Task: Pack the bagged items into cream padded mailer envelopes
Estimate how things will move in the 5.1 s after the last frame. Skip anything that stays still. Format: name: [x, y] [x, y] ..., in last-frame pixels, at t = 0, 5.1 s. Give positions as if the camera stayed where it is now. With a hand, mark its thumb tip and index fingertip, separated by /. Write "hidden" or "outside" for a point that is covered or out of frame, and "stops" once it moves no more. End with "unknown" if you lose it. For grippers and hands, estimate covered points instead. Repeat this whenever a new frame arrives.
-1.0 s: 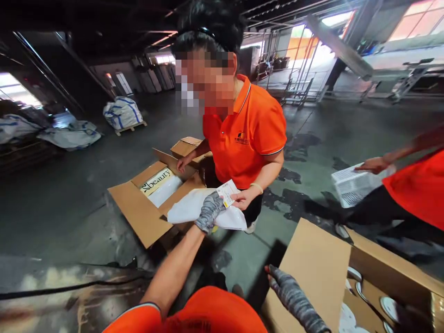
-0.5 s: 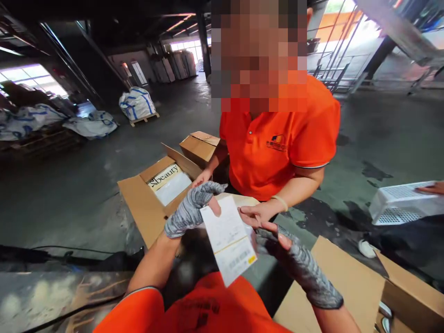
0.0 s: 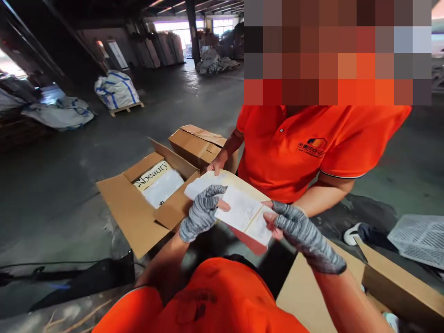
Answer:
rubber-banded stack of shipping labels: [244, 216] [199, 122]
left hand: [226, 208]/[223, 214] [207, 121]/[199, 124]

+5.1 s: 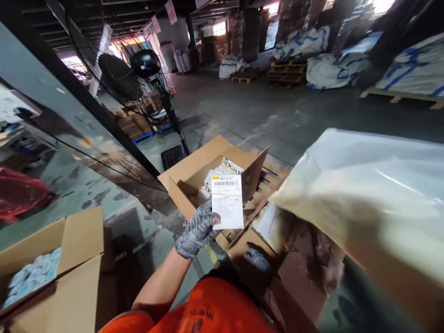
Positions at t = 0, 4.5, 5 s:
cream and white plastic bagged item: hidden [435, 299] outside
left hand: [225, 220]/[231, 204] outside/[415, 313] outside

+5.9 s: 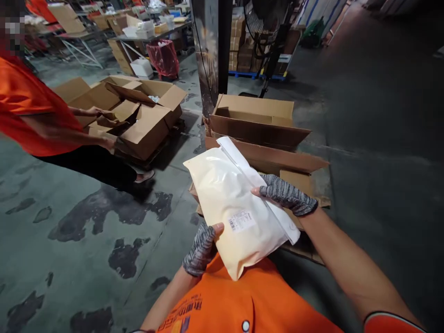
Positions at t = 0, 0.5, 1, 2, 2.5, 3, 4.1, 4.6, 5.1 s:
rubber-banded stack of shipping labels: hidden hidden [210, 219] [223, 243] [226, 242] [226, 242] [213, 237] hidden hidden
cream and white plastic bagged item: [237, 207] [239, 206] [251, 205] [292, 203] [290, 204] [288, 205] hidden [248, 215] [128, 319]
left hand: [222, 222]/[227, 209] [223, 222]/[230, 208] [212, 228]/[212, 214] [216, 260]/[215, 226] [218, 261]/[220, 224] [218, 259]/[220, 226] [206, 252]/[206, 223] unknown
right hand: [250, 192]/[247, 191] [252, 191]/[255, 192] [259, 194]/[259, 193] [298, 199]/[298, 190] unknown

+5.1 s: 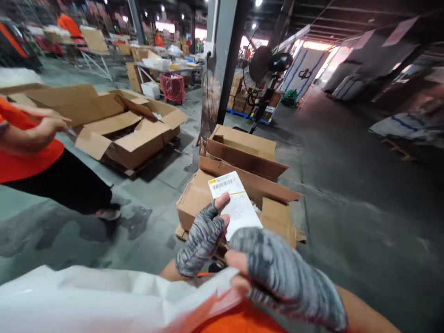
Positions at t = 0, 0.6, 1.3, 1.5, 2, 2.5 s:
rubber-banded stack of shipping labels: hidden [256, 214] [258, 229] [260, 231] stops
cream and white plastic bagged item: [118, 301] [125, 297] [120, 302] [136, 299] [126, 304] [120, 304]
right hand: [225, 281]/[218, 268] [271, 201]/[273, 215] [263, 193]/[276, 207] [267, 197]/[277, 210] [269, 198]/[279, 212] [265, 200]/[275, 212]

